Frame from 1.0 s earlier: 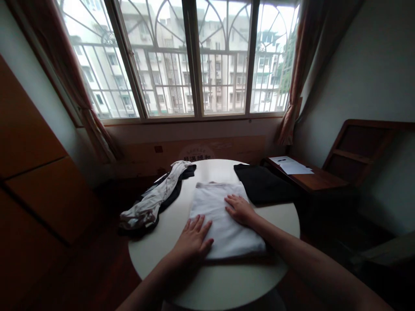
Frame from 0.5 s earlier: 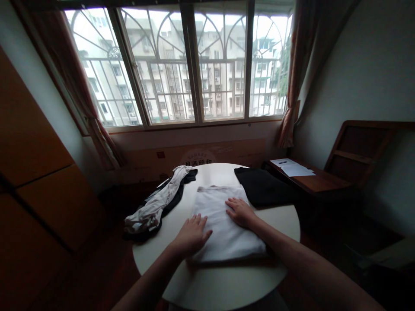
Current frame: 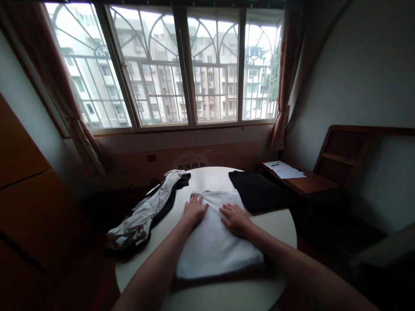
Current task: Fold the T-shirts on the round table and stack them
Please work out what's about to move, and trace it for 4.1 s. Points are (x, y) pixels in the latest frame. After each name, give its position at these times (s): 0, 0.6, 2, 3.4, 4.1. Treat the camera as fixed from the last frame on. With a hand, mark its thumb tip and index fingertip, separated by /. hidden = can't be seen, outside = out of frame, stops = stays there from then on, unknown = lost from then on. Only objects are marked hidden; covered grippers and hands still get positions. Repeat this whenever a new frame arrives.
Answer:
left hand: (207, 204)/(202, 197) (207, 204)/(202, 197) (201, 206)/(203, 199) (218, 212)/(216, 202) (257, 280)/(251, 241)
right hand: (222, 220)/(219, 210) (239, 284)/(219, 258) (186, 280)/(175, 258) (256, 286)/(244, 258) (268, 274)/(248, 250)

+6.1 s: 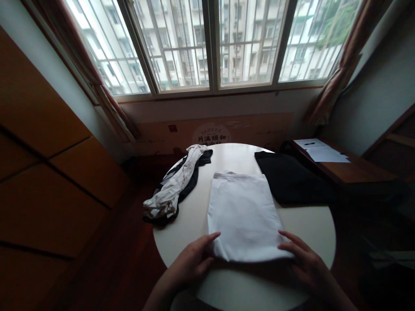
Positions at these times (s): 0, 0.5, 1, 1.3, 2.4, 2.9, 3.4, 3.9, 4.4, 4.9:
folded white T-shirt: (244, 215) (243, 215) (243, 215) (243, 214) (243, 212) (243, 206) (317, 209) (311, 119) (286, 172) (284, 172)
left hand: (208, 262)/(219, 234) (205, 255)/(215, 233) (205, 236)/(211, 228) (202, 233)/(209, 226) (212, 252)/(229, 235) (209, 225)/(214, 222) (285, 132)/(275, 143) (308, 71)/(304, 83) (280, 191)/(288, 192) (281, 197)/(285, 198)
right hand: (293, 264)/(279, 250) (296, 265)/(279, 249) (296, 266)/(279, 249) (296, 265)/(279, 250) (290, 257)/(279, 246) (303, 236)/(291, 232) outside outside/(414, 67) (335, 186)/(330, 186) (333, 191)/(320, 186)

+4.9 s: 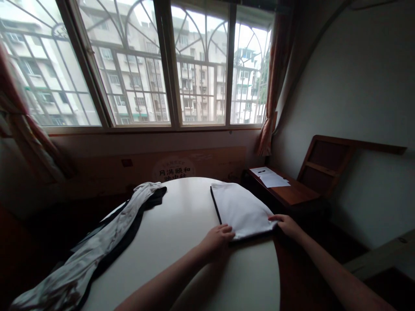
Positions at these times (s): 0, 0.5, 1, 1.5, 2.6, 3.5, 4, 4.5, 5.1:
left hand: (231, 244)/(236, 244) (213, 280)/(224, 273) (172, 265)/(180, 264) (168, 259)/(177, 257) (164, 252)/(171, 251) (170, 254)/(176, 256) (161, 249)/(171, 254) (148, 251)/(161, 260) (153, 242)/(159, 259)
right hand: (278, 224)/(269, 220) (229, 222)/(230, 208) (221, 235)/(223, 221) (224, 230)/(226, 222) (226, 229)/(226, 222) (230, 229)/(227, 225) (231, 229)/(226, 225) (225, 229)/(222, 228) (222, 230)/(220, 226)

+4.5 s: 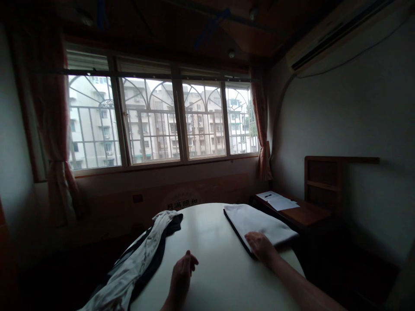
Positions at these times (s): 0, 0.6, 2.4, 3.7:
off-white T-shirt: (135, 262) (135, 262) hidden (203, 264)
left hand: (189, 250)/(197, 266) (188, 250)/(193, 269) (203, 230)/(202, 226) (193, 231)/(199, 229)

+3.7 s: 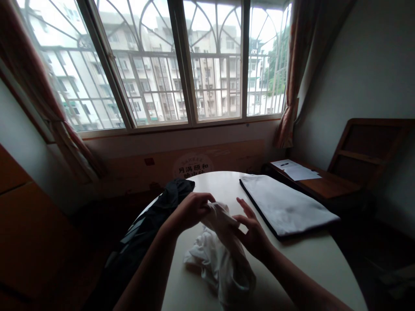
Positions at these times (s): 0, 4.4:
off-white T-shirt: (220, 252) (229, 276)
right hand: (231, 228)/(229, 220) outside

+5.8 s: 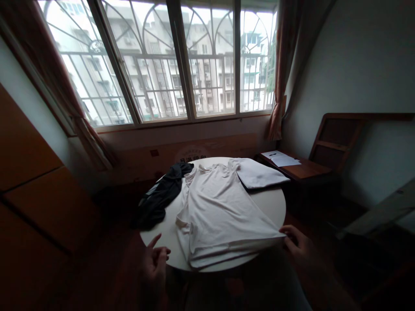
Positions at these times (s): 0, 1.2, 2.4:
left hand: (166, 244)/(161, 233) (177, 267)/(193, 233) (149, 254)/(153, 238)

